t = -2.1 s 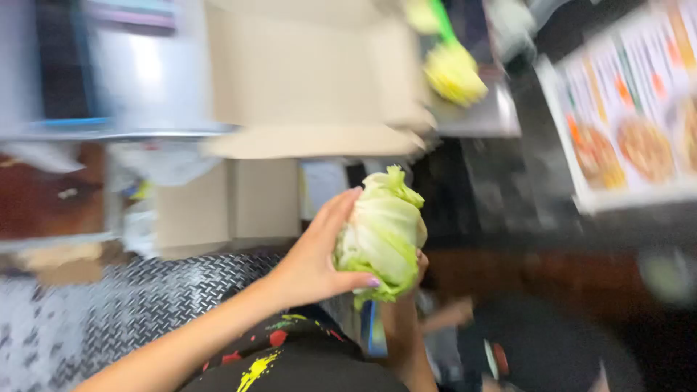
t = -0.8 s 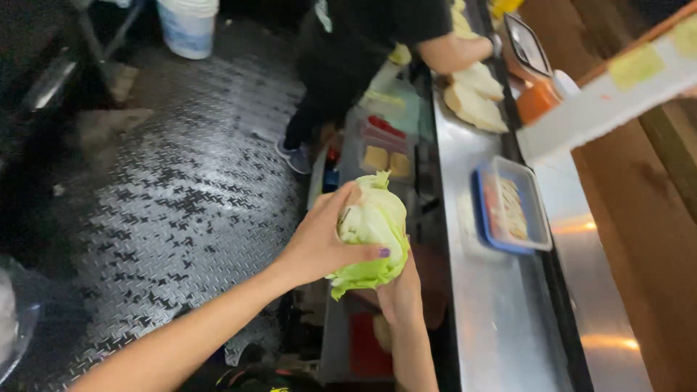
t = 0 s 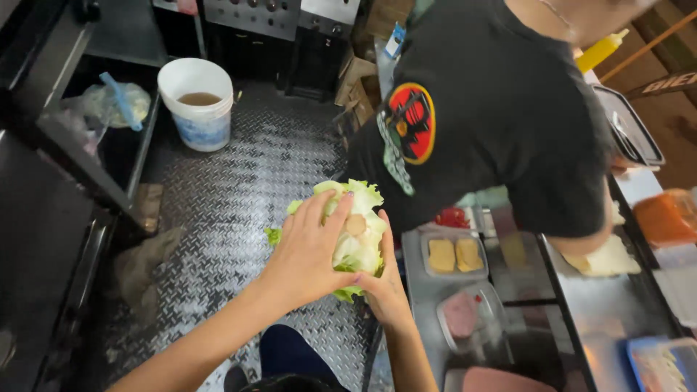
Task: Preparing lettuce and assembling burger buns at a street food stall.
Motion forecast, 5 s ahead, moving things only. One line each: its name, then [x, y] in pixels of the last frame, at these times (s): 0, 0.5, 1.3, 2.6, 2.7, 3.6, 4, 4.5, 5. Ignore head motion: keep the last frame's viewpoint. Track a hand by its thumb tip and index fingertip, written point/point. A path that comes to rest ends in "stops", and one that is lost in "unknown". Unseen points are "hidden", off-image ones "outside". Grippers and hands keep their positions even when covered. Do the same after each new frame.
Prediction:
head of lettuce: [348, 234] [331, 75] outside [513, 2] outside outside outside outside [512, 1]
left hand: [363, 280]/[348, 196] [321, 18]/[327, 10] outside outside outside outside outside outside outside
right hand: [354, 274]/[380, 211] [357, 85]/[343, 80] outside/[422, 10] [527, 3]/[521, 8] outside/[522, 4] [516, 17]/[503, 24] [518, 10]/[510, 14] outside/[523, 8] outside/[526, 11]

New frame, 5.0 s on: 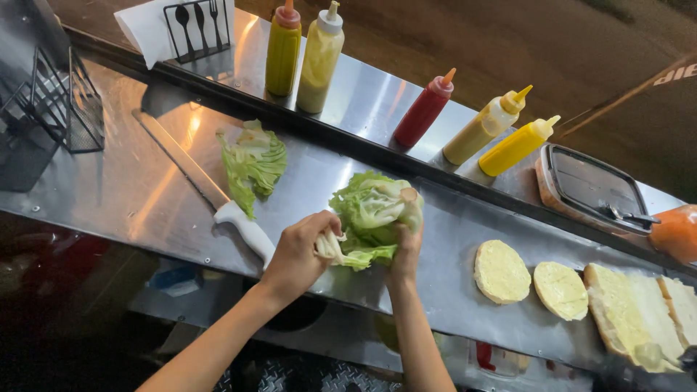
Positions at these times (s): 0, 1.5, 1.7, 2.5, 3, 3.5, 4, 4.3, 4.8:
head of lettuce: [376, 212] [381, 212] [377, 211] [384, 206] [389, 207] [389, 207] [389, 207] hidden hidden
large outer lettuce leaf: [253, 163] [253, 163] [253, 163] [262, 160] [232, 126] [244, 234] hidden hidden hidden
pale outer lettuce leaf: [348, 253] [259, 165] [259, 165] [265, 149] [231, 115] hidden hidden hidden hidden
left hand: [331, 253]/[338, 237] [357, 204]/[366, 224] [351, 208]/[364, 225] [277, 171]/[277, 143] [253, 121]/[229, 93] [403, 290]/[393, 240] outside outside outside
right hand: [393, 221]/[406, 201] [430, 252]/[431, 230] [438, 237]/[418, 224] [427, 196]/[422, 197] [450, 240]/[444, 233] [472, 298]/[452, 264] outside outside unknown

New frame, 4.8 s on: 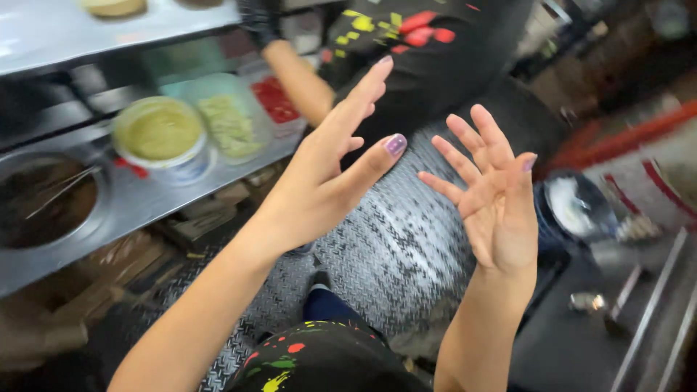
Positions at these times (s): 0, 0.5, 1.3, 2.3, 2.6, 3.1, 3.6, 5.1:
small black-handled knife: hidden hidden outside hidden hidden [457, 30] [432, 32] [512, 91]
grey rag: hidden hidden [426, 39] [426, 39] [426, 39] [426, 39] [414, 44] [497, 13]
left hand: [396, 143]/[385, 65] [572, 98]/[565, 70] [545, 33]/[544, 33] [482, 22]/[478, 19] [479, 36]/[472, 37] [453, 64]/[454, 64] [431, 61]/[430, 65] [481, 123]/[468, 126]
right hand: [534, 156]/[475, 110] [654, 145]/[611, 128] [562, 67]/[551, 63] [470, 31]/[464, 27] [474, 36]/[466, 30] [460, 62]/[457, 65] [407, 47]/[403, 52] [490, 115]/[486, 125]

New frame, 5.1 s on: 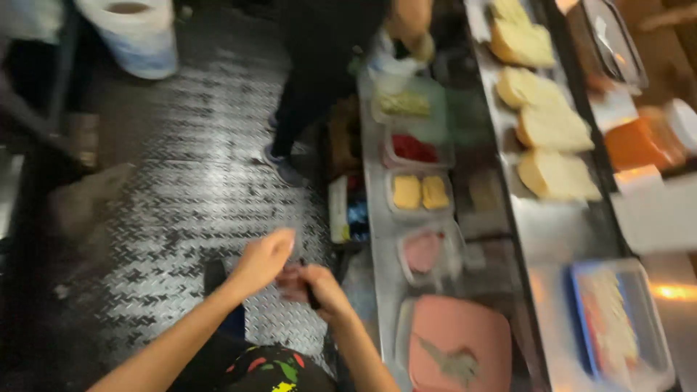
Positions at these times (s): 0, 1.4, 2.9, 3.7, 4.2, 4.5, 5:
small black-handled knife: [309, 289] outside hidden outside outside outside outside
left hand: [288, 243]/[294, 234] outside outside outside outside outside outside
right hand: [292, 273]/[281, 271] outside outside outside outside outside outside

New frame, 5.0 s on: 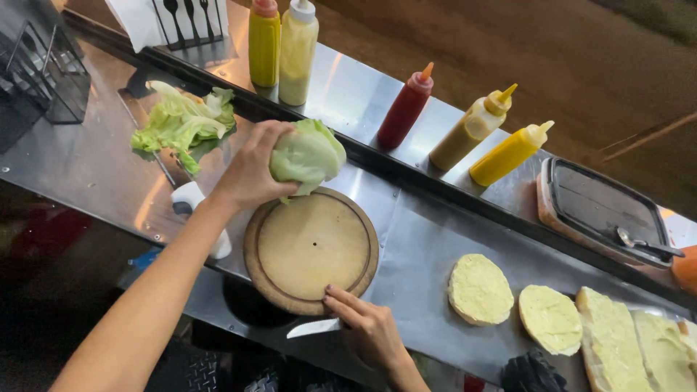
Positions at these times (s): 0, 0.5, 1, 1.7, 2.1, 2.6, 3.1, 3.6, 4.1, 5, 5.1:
head of lettuce: [307, 155] [296, 205] [306, 204] [302, 199] [297, 199] [294, 200] [294, 200] [304, 190] [306, 208] [304, 201] [302, 201]
small black-handled knife: [325, 326] [366, 278] [346, 245] [321, 209] [320, 223] [324, 204] [336, 213] [386, 210] [352, 221] [343, 226] [349, 231]
left hand: [295, 186]/[293, 129] [286, 177]/[291, 178] [325, 228]/[303, 159] [301, 212]/[296, 173] [299, 193]/[295, 186] [273, 155]/[280, 154] [196, 88]/[183, 98] [314, 225]/[305, 164] [301, 231]/[323, 176] [293, 228]/[319, 178] [291, 227]/[316, 178]
right hand: [351, 317]/[326, 300] [388, 312]/[368, 283] [360, 284]/[356, 257] [332, 237]/[327, 216] [327, 235]/[321, 216] [333, 240]/[329, 219] [343, 246]/[342, 223] [394, 247]/[398, 218] [370, 233]/[359, 237] [361, 240]/[368, 249] [376, 250]/[381, 263]

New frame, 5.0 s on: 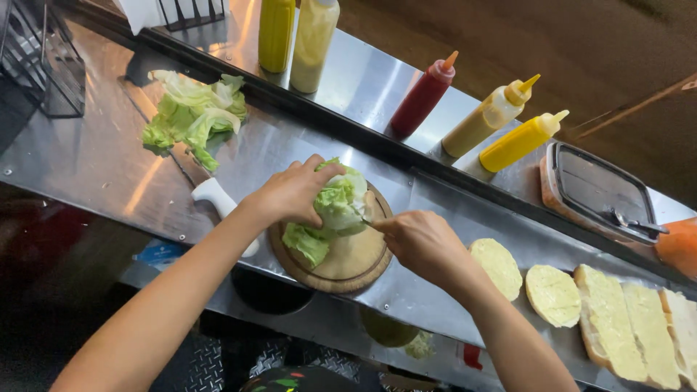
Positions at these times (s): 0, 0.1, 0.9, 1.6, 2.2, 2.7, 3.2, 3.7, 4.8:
head of lettuce: [335, 201] [334, 201] [340, 221] [333, 226] [339, 227] [334, 219] [339, 212] [344, 215] [340, 211]
small black-handled knife: [370, 223] [377, 229] [406, 230] [393, 212] [384, 199] [376, 208] [384, 222] [379, 240] [431, 273]
left hand: [316, 226]/[339, 174] [313, 224]/[336, 173] [302, 226]/[367, 189] [290, 215]/[347, 193] [291, 218]/[352, 195] [283, 217]/[344, 188] [293, 218]/[346, 176] [299, 225]/[343, 172] [304, 224]/[334, 166]
right hand: [389, 237]/[397, 246] [406, 247]/[411, 260] [445, 255]/[425, 242] [382, 211]/[380, 224] [395, 195]/[410, 205] [375, 206]/[383, 215] [396, 220]/[389, 224] [388, 237]/[373, 233] [451, 292]/[434, 274]

